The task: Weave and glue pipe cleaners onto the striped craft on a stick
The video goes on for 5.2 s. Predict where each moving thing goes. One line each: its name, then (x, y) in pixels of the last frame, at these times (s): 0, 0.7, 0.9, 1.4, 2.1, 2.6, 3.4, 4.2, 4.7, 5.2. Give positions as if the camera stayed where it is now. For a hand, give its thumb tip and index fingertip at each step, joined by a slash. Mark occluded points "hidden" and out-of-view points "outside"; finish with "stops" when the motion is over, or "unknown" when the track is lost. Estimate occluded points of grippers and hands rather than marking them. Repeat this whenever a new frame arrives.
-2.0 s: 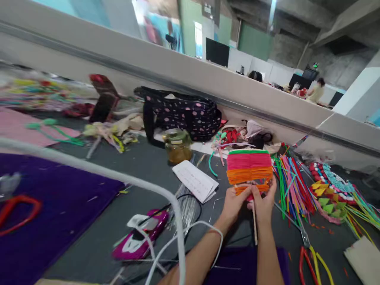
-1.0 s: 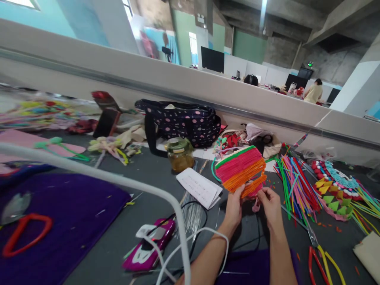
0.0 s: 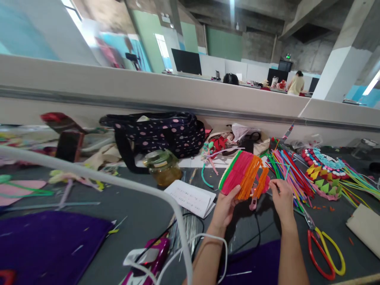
striped pipe cleaner craft on a stick: (245, 176) (246, 175) (249, 176) (254, 196) (247, 210) (247, 212) (243, 209) (246, 208) (244, 207) (241, 203)
left hand: (241, 187)/(239, 177) (249, 189)/(246, 183) (248, 189)/(247, 185) (234, 182)/(238, 186) (245, 191)/(247, 186) (248, 196)/(249, 191) (241, 198)/(247, 191) (243, 193)/(242, 189) (240, 198)/(238, 186) (236, 195)/(233, 198)
right hand: (271, 183)/(269, 184) (261, 182)/(265, 179) (268, 181)/(271, 176) (272, 185)/(271, 180) (252, 192)/(253, 186) (252, 193)/(256, 187) (253, 194)/(251, 193) (258, 188)/(254, 188) (266, 182)/(263, 186) (252, 194)/(256, 199)

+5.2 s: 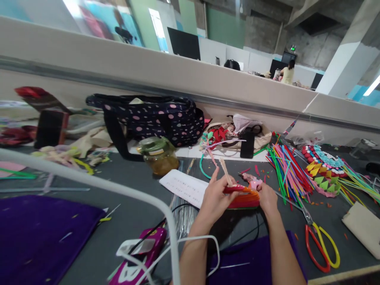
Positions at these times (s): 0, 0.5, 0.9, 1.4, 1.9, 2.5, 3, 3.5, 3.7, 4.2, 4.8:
striped pipe cleaner craft on a stick: (242, 197) (239, 197) (238, 193) (240, 194) (253, 211) (250, 213) (250, 212) (250, 226) (248, 231) stops
pink hot glue gun: (254, 182) (263, 176) (281, 171) (280, 171) (277, 179) (273, 182) (294, 199) (286, 213) (280, 218) (275, 221) (274, 220)
left hand: (236, 189)/(234, 192) (233, 190)/(230, 196) (233, 188)/(232, 186) (234, 191)/(235, 189) (247, 192)/(241, 190) (248, 193)/(243, 175) (244, 201)/(239, 196) (239, 215)/(235, 215) (235, 216)/(231, 216) (237, 216)/(233, 216) (236, 219)/(232, 215)
right hand: (252, 188)/(255, 193) (261, 180)/(263, 182) (273, 177)/(273, 178) (271, 179)/(270, 179) (266, 193)/(268, 190) (261, 194)/(264, 188) (284, 210)/(283, 213) (277, 232)/(273, 231) (272, 238)/(270, 231) (268, 240)/(267, 232) (267, 239)/(261, 237)

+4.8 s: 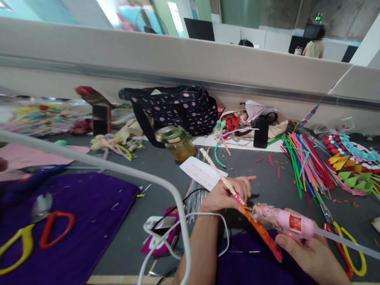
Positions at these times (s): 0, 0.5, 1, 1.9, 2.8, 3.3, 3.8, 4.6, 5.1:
striped pipe cleaner craft on a stick: (258, 226) (259, 227) (258, 226) (257, 225) (251, 204) (258, 202) (256, 189) (261, 184) (270, 187)
pink hot glue gun: (286, 221) (287, 224) (288, 226) (289, 228) (286, 227) (292, 184) hidden hidden (248, 160)
left hand: (243, 211)/(241, 206) (243, 209)/(242, 205) (241, 208)/(240, 204) (240, 207)/(237, 203) (245, 204)/(242, 197) (246, 187)/(242, 179) (239, 171)/(235, 168) (246, 167)/(243, 166) (254, 173)/(252, 175)
right hand: (277, 237)/(270, 233) (279, 238)/(276, 244) (281, 241)/(279, 246) (280, 242)/(270, 235) (279, 233)/(284, 240) (286, 182)/(283, 188) (266, 166)/(262, 170) (283, 170)/(281, 167) (292, 166)/(288, 165)

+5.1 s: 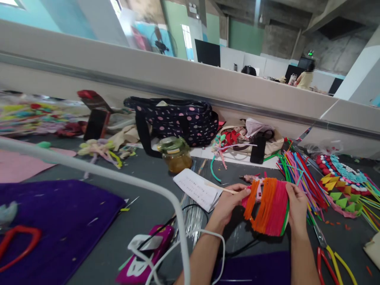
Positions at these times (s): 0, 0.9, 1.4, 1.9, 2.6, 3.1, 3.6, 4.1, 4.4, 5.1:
striped pipe cleaner craft on a stick: (267, 206) (271, 187) (272, 185) (271, 186) (271, 186) (270, 187) (264, 195) (255, 219) (257, 223) (258, 226)
left hand: (252, 191)/(250, 192) (254, 192)/(254, 190) (256, 195)/(258, 192) (254, 191)/(255, 190) (256, 190)/(255, 190) (255, 190)/(254, 189) (256, 192)/(256, 193) (256, 191)/(254, 191) (256, 191)/(253, 193) (260, 198)/(256, 197)
right hand: (288, 184)/(285, 183) (260, 202)/(258, 187) (259, 203)/(259, 187) (259, 201)/(257, 187) (258, 201)/(256, 186) (258, 200)/(256, 186) (261, 199)/(259, 186) (266, 197)/(258, 185) (269, 192)/(267, 187) (266, 193)/(264, 197)

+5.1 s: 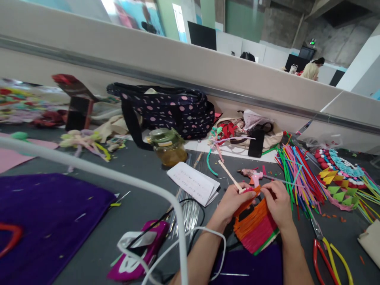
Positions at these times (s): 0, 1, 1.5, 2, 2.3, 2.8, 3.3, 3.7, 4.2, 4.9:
striped pipe cleaner craft on a stick: (255, 222) (247, 190) (239, 179) (254, 205) (255, 227) (253, 241) (250, 242) stops
pink hot glue gun: (254, 176) hidden hidden (273, 172) (295, 185) (294, 190) (286, 204) (279, 206) stops
left hand: (258, 193)/(254, 192) (229, 174)/(226, 179) (219, 169)/(218, 173) (233, 187)/(231, 184) (226, 200)/(230, 200) (228, 214)/(231, 211) (231, 217)/(233, 212) stops
right hand: (264, 188)/(262, 192) (287, 182)/(285, 184) (257, 185)/(257, 185) (274, 181)/(276, 178) (301, 185)/(291, 178) (284, 203)/(283, 196) (283, 218)/(279, 207) (277, 218)/(272, 207) (276, 219)/(272, 210) (275, 219)/(272, 213)

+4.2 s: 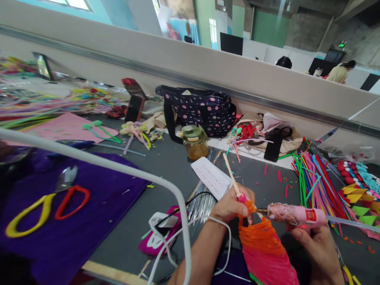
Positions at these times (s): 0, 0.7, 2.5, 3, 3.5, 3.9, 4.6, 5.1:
striped pipe cleaner craft on a stick: (263, 249) (263, 249) (276, 226) (276, 223) (274, 223) (271, 223) (270, 222) (265, 224)
pink hot glue gun: (297, 216) (296, 216) hidden (279, 187) stops
left hand: (247, 217)/(248, 211) (248, 216)/(249, 213) (261, 196)/(257, 195) (273, 198)/(269, 200) (276, 198)/(271, 200) (276, 199)/(272, 200) (273, 198)/(268, 200) (271, 197)/(266, 201)

